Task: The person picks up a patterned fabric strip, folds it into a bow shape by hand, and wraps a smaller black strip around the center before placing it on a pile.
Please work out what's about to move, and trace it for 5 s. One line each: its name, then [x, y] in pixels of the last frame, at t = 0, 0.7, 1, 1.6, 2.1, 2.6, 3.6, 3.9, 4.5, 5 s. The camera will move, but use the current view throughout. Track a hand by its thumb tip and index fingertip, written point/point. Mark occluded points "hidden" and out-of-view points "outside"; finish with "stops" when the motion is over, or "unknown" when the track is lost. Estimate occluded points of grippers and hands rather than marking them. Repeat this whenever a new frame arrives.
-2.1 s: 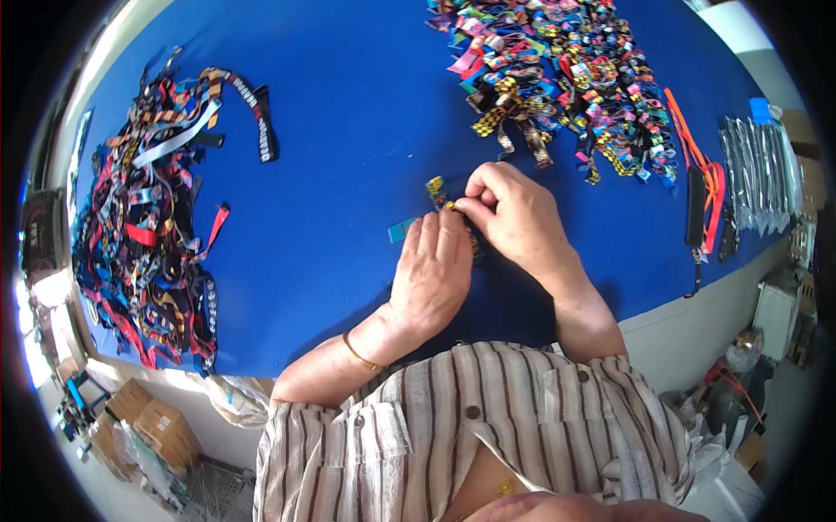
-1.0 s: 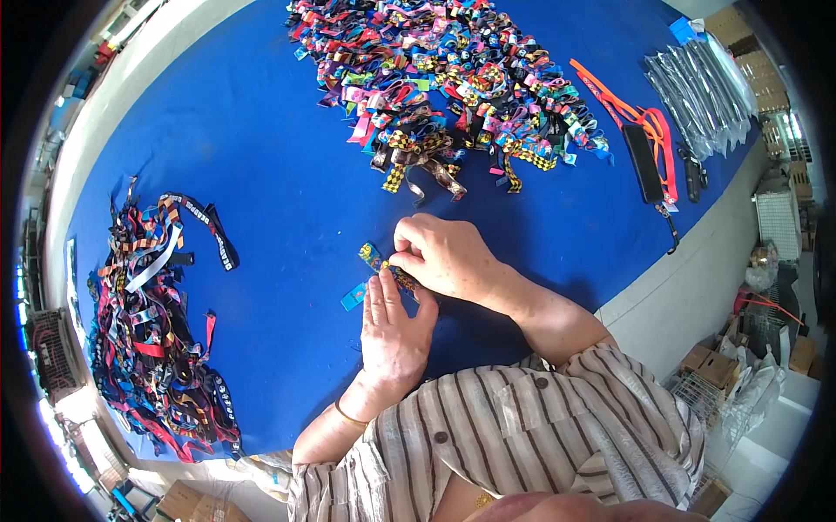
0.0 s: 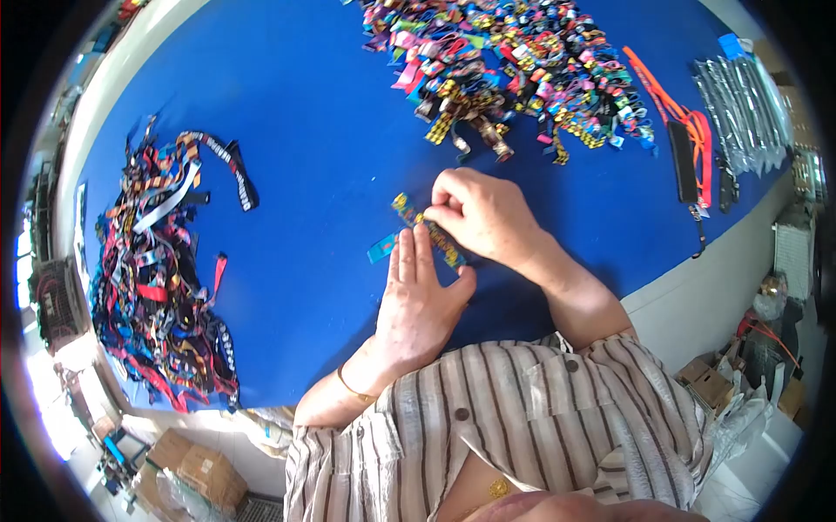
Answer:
yellow and teal patterned fabric bow: [421, 223] [419, 224] [418, 223] [406, 230] [408, 229] [416, 227] [595, 187] [587, 145] [576, 127] [572, 125]
left hand: [456, 299]/[466, 265] [455, 296]/[465, 263] [455, 293]/[463, 262] [452, 288]/[451, 266] [450, 297]/[451, 263] [455, 304]/[453, 265] [441, 259]/[441, 249] stops
right hand: [433, 210]/[446, 199] [433, 214]/[445, 192] [430, 214]/[444, 191] [397, 212]/[389, 198] [400, 206]/[404, 198] [425, 221]/[431, 215] [612, 186]/[617, 184] [603, 147]/[608, 146] [584, 126]/[590, 119] [584, 129]/[594, 111]

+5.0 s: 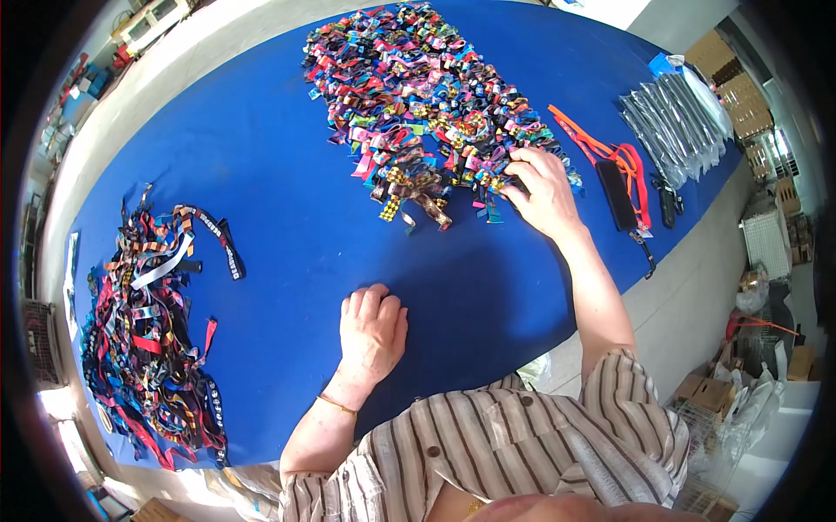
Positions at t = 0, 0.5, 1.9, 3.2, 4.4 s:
black Deadpool fabric strip: [213, 227] [213, 227] [217, 230] [319, 275] [386, 301]
left hand: [399, 313]/[398, 305] [399, 317]/[392, 309] [267, 286]/[238, 269] [381, 337]/[385, 328] [395, 352]/[407, 346]
right hand: [509, 190]/[514, 172] [421, 268]/[414, 263] [385, 286]/[379, 284] [388, 312]/[370, 304] [418, 355]/[391, 334]

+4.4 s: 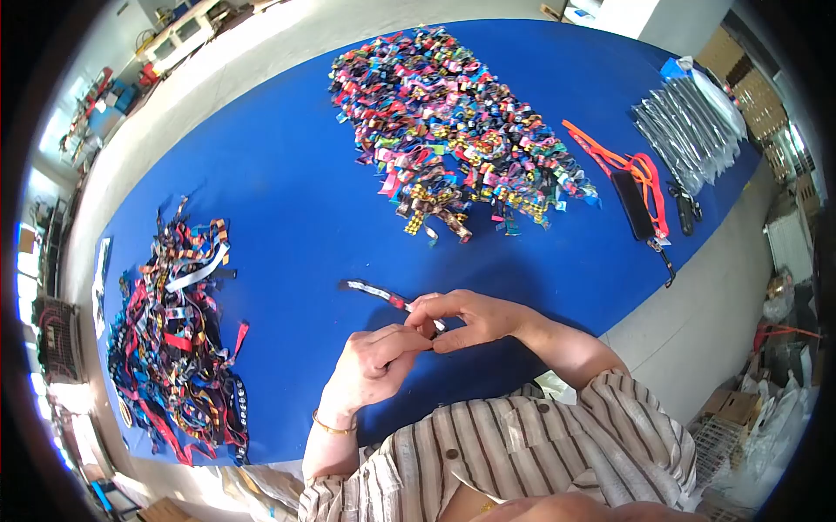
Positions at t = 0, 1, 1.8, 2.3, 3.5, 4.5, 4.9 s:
black Deadpool fabric strip: [409, 307] [431, 309] [412, 319] [415, 317] [366, 337] [371, 308] [371, 308]
left hand: [414, 351]/[425, 344] [336, 335]/[332, 326] [306, 351]/[304, 348] [305, 345]/[302, 342] [327, 348]/[320, 346] [312, 319]/[309, 323] [312, 319]/[309, 323]
right hand: [436, 354]/[411, 335] [518, 286]/[525, 289] [533, 267]/[549, 274] [531, 261]/[541, 258] [458, 303]/[461, 300] [509, 438]/[464, 453] [494, 460]/[426, 470]

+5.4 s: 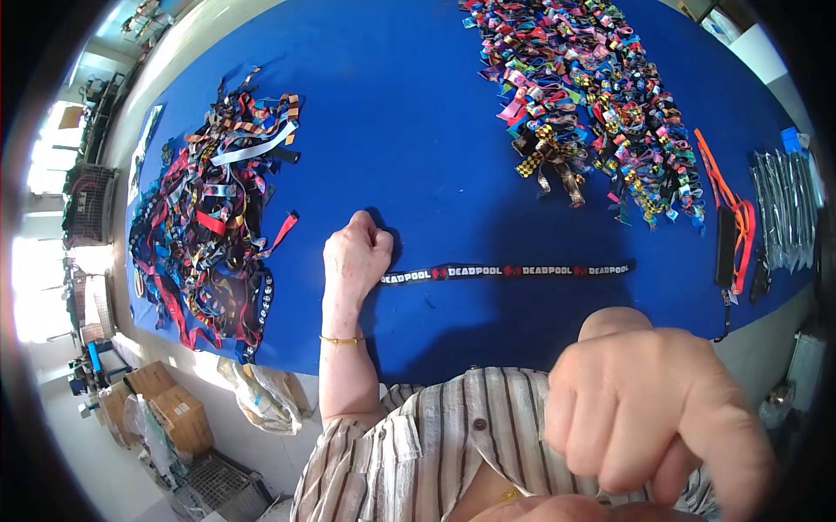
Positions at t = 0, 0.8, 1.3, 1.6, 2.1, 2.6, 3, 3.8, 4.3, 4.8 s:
black Deadpool fabric strip: [496, 271] [450, 281] [470, 278] [473, 276] [503, 226] [499, 229] [494, 236] [487, 257] [487, 260] [477, 244]
left hand: [377, 233]/[371, 236] [366, 222]/[361, 232] [396, 227]/[398, 229] [413, 235]/[416, 232] [475, 216]/[482, 220] [465, 218]/[468, 221] [473, 223]/[474, 222] [472, 225]/[475, 224] [487, 234]/[481, 235] [456, 209]/[463, 220]
right hand: [659, 512]/outside [441, 285]/[446, 268] [455, 277]/[463, 264] [455, 277]/[461, 263] [504, 216]/[502, 212] [496, 214]/[498, 200] [487, 223]/[492, 206] [484, 229]/[484, 216] [485, 227]/[487, 219] [482, 228]/[478, 223]

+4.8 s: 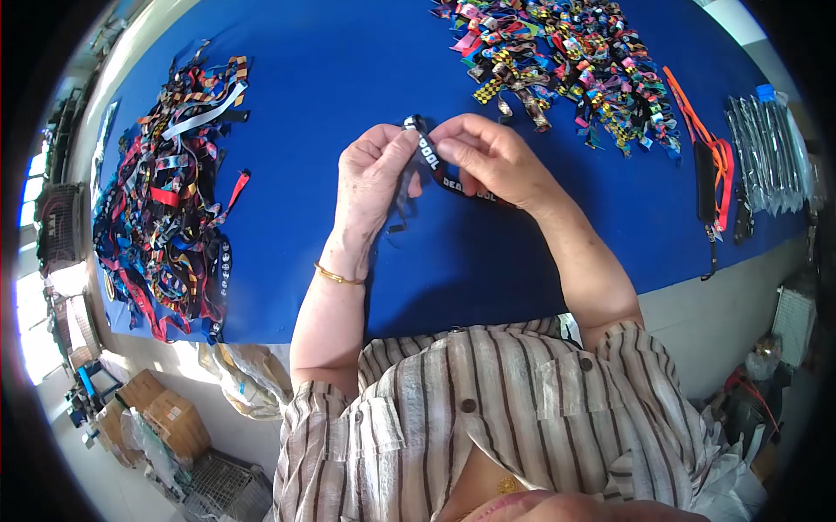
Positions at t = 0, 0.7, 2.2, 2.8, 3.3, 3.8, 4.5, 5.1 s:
black Deadpool fabric strip: [436, 170] [418, 148] [437, 160] [436, 149] [434, 138] [425, 146] [425, 161] [428, 159]
left hand: [410, 133]/[418, 145] [371, 117]/[385, 124] [427, 140]/[436, 150] [406, 127]/[421, 129] [383, 119]/[400, 122] [374, 120]/[398, 127] [397, 123]/[415, 134] [394, 117]/[413, 126]
right hand: [439, 147]/[435, 146] [448, 152]/[440, 140] [441, 158]/[438, 179] [458, 121]/[437, 131] [472, 108]/[440, 117] [453, 128]/[439, 146] [440, 145]/[416, 150] [446, 132]/[427, 145]

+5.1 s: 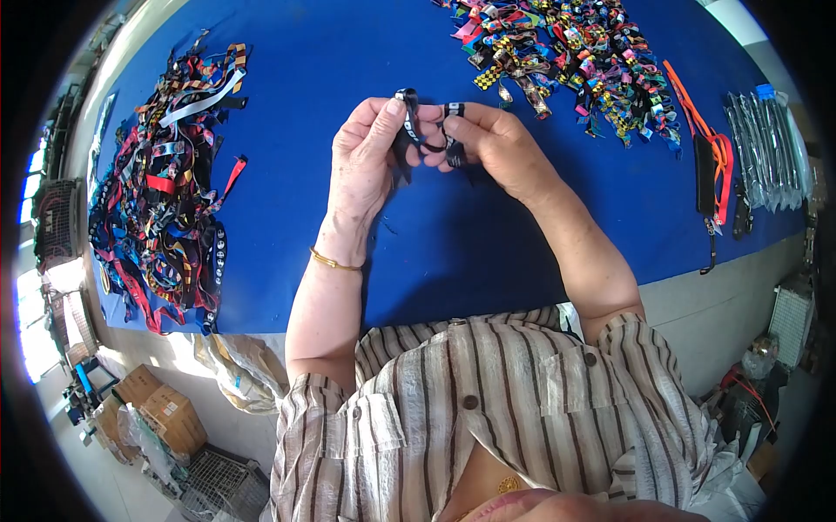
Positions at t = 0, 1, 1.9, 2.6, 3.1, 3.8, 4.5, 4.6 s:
left hand: [394, 98]/[413, 107] [397, 104]/[416, 117] [420, 118]/[420, 126] [437, 128]/[429, 130] [422, 120]/[413, 126] [430, 147]/[403, 142] [439, 145]/[419, 142] [439, 142]/[418, 143]
right hand: [447, 114]/[427, 127] [448, 120]/[437, 118] [442, 137]/[448, 119] [446, 131]/[446, 133] [444, 140]/[450, 130] [442, 156]/[441, 133] [445, 151]/[450, 121] [443, 152]/[450, 122]

